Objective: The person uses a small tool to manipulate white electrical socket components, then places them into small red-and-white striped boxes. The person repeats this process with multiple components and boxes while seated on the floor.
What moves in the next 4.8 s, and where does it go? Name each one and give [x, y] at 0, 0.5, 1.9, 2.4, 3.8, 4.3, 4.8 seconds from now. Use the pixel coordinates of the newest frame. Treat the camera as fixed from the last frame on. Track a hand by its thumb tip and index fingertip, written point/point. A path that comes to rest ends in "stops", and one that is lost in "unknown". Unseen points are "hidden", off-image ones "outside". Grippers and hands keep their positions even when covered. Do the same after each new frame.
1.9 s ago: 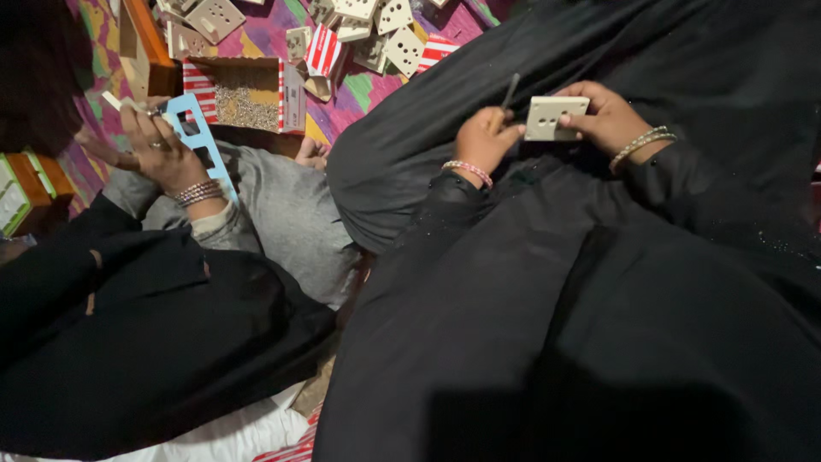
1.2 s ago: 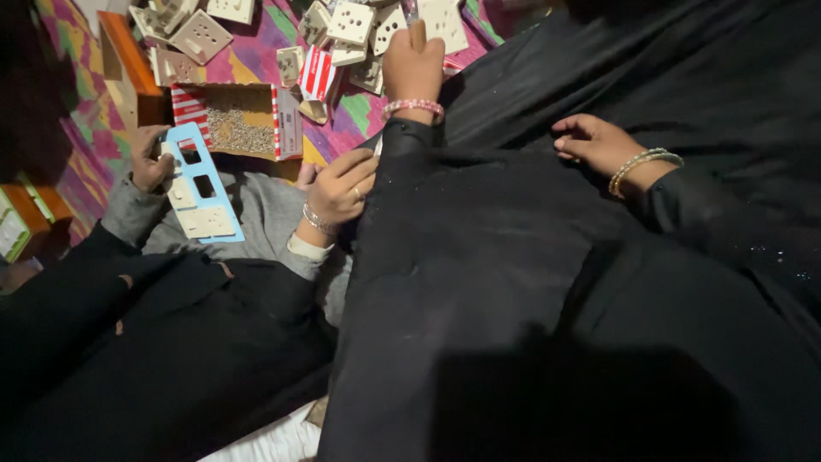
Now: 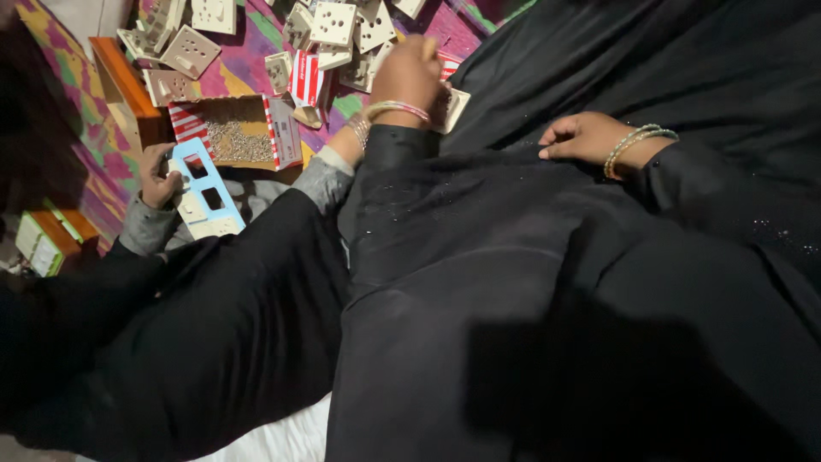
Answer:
small screwdriver: hidden hidden [497, 109] [508, 118] [510, 117] [524, 124] [510, 124]
white socket plate: [448, 108] [443, 107] [546, 107] [540, 106] [536, 108] [546, 103] [536, 103]
left hand: [432, 58]/[421, 52] [361, 59]/[359, 16] [508, 125]/[495, 108] [506, 135]/[499, 124] [510, 125]/[516, 129] [521, 128]/[533, 129] [516, 136]/[522, 141]
right hand: [542, 155]/[542, 150] [533, 139]/[532, 148] [544, 110]/[547, 84] [541, 112]/[545, 90] [546, 120]/[540, 99] [532, 122]/[534, 79] [533, 119]/[538, 91]

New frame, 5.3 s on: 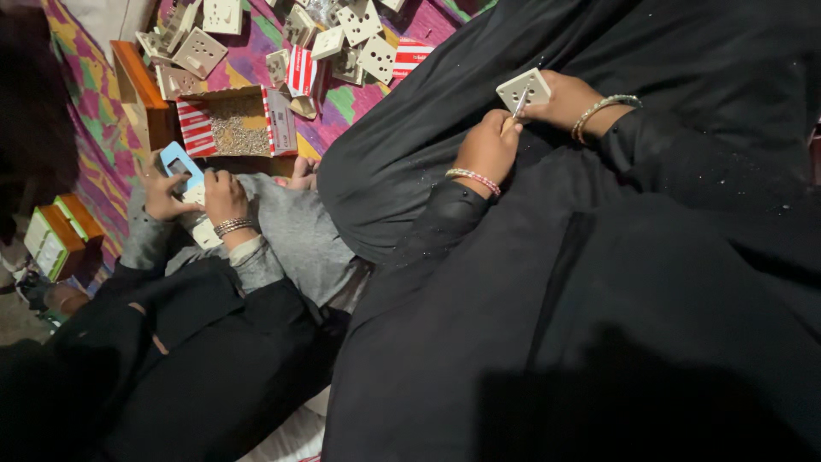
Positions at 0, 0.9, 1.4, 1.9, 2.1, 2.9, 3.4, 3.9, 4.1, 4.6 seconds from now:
white socket plate: [523, 92] [521, 106] [521, 108] [523, 104] [523, 97] [531, 102] stops
left hand: [517, 120]/[510, 120] [511, 128]/[503, 128] [510, 126]/[504, 129] [508, 124]/[502, 126] [513, 117]/[515, 119] [506, 127]/[501, 119] [505, 127]/[501, 123] [509, 122]/[517, 125] [506, 128]/[495, 127] [505, 119]/[498, 118]
right hand: [523, 111]/[523, 88] [525, 126]/[538, 103] [525, 127]/[540, 100] [526, 124]/[541, 95] [525, 114]/[533, 91] [529, 113]/[536, 85] [528, 123]/[535, 91] stops

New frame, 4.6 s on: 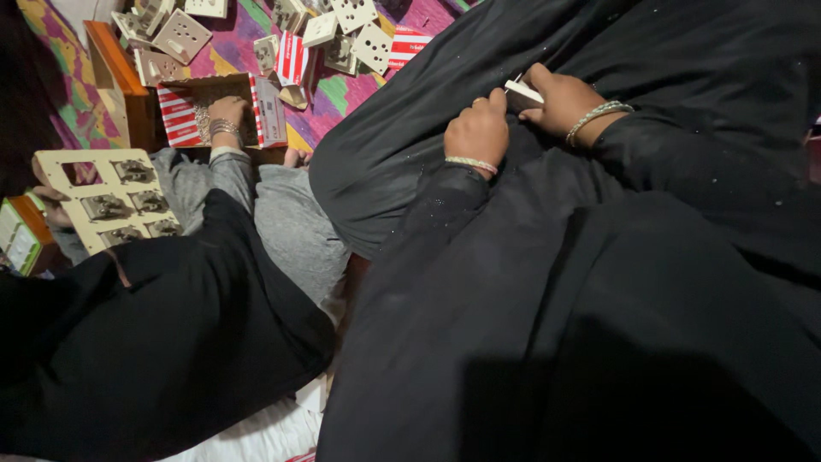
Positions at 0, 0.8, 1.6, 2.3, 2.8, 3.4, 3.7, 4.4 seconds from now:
small screwdriver: [505, 90] [503, 128] [498, 87] [495, 106] [497, 105] [503, 93] [498, 106] [498, 122]
left hand: [499, 107]/[492, 106] [498, 136]/[490, 141] [511, 111]/[506, 109] [497, 120]/[489, 109] [499, 115]/[495, 117] [506, 103]/[493, 107] [503, 116]/[494, 119] [501, 130]/[494, 125]
right hand: [522, 116]/[530, 82] [522, 101]/[534, 74] [525, 98]/[526, 75] [527, 97]/[540, 71] [523, 103]/[529, 78] [519, 101]/[526, 81] [520, 99]/[526, 81] [527, 92]/[544, 57]

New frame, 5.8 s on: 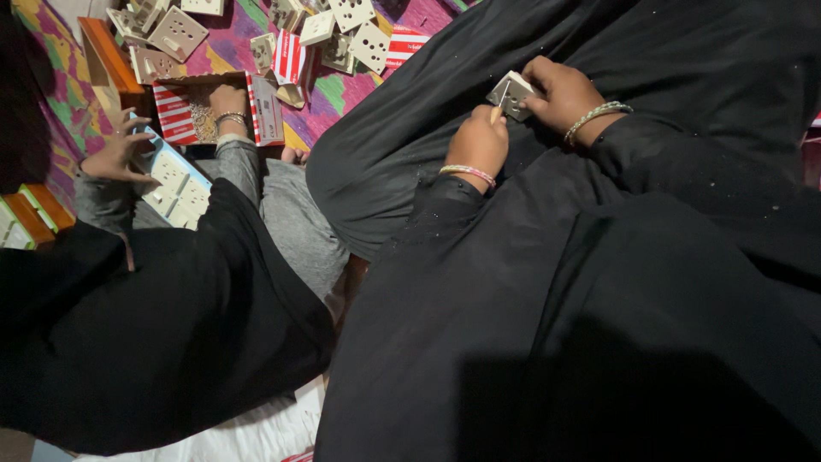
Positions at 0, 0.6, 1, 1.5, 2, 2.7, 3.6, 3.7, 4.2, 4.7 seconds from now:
small screwdriver: [499, 105] [502, 99] [508, 95] [506, 117] [462, 105] [475, 89] [304, 21] [297, 11] [396, 38] [499, 66]
white socket plate: [512, 95] [516, 90] [520, 85] [530, 73] [531, 63] [515, 80] [321, 3] outside outside outside
left hand: [502, 118]/[493, 120] [505, 103]/[499, 109] [512, 102]/[514, 106] [512, 132]/[508, 128] [486, 114]/[484, 116] [493, 108]/[488, 91] [186, 170]/[188, 177] [186, 176]/[186, 180] [141, 177]/[149, 181] [152, 171]/[155, 167]
right hand: [522, 103]/[527, 78] [524, 104]/[528, 78] [524, 99]/[536, 74] [535, 72]/[554, 61] [551, 61]/[544, 58] [529, 79]/[518, 75] [524, 91]/[525, 97] [526, 92]/[528, 98] [538, 84]/[538, 93] [537, 33]/[544, 31]

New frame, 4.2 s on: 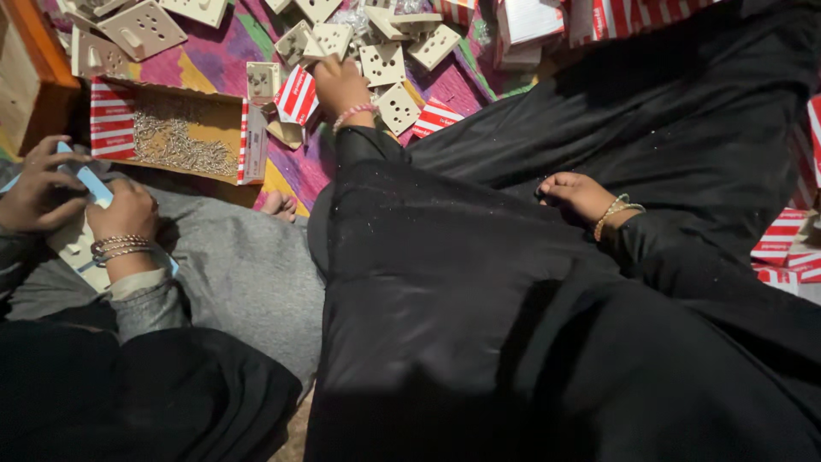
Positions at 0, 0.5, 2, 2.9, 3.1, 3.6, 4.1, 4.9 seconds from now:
small screwdriver: [422, 122] [502, 167] [470, 146] hidden hidden hidden hidden [530, 159]
closed red-and-white striped box: [436, 119] [436, 119] [436, 119] [436, 119] [436, 119] [458, 107] [433, 59] [564, 165]
left hand: [81, 186]/[92, 193] [98, 182]/[107, 178] [460, 161]/[461, 149] [455, 91]/[453, 90] [446, 98]/[426, 88] [471, 120]/[438, 97] [455, 77]/[407, 48] [552, 177]/[537, 139]
right hand: [545, 188]/[542, 194] [563, 150]/[567, 150] [707, 133]/[728, 78] [695, 156]/[703, 138] [649, 171]/[651, 156] [631, 168]/[640, 149] [623, 163]/[627, 143] [563, 205]/[581, 142]

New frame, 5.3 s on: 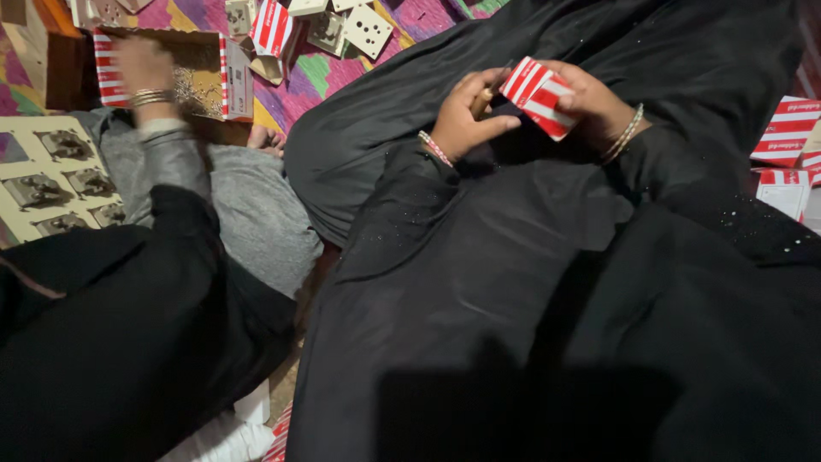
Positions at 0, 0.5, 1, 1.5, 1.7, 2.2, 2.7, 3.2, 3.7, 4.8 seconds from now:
small screwdriver: [491, 86] [495, 92] [508, 107] [512, 115] [498, 99] [506, 104] [509, 117] [511, 130] [510, 105] [505, 84]
closed red-and-white striped box: [539, 96] [516, 96] [535, 94] [543, 121] [523, 97] [534, 92] [536, 93] [533, 102] [529, 103] [527, 98]
left hand: [514, 123]/[505, 70] [523, 106]/[489, 102] [529, 113]/[513, 95] [528, 152]/[534, 103] [527, 117]/[493, 103] [506, 107]/[493, 106] [503, 117]/[498, 119] [506, 130]/[500, 129] [497, 127]/[495, 124] [518, 128]/[495, 85]
right hand: [560, 103]/[527, 74] [525, 139]/[540, 69] [527, 135]/[537, 75] [555, 113]/[534, 68] [531, 135]/[545, 57] [522, 129]/[539, 70] [526, 130]/[539, 72] [527, 136]/[527, 79] [528, 137]/[529, 78] [522, 132]/[526, 78]

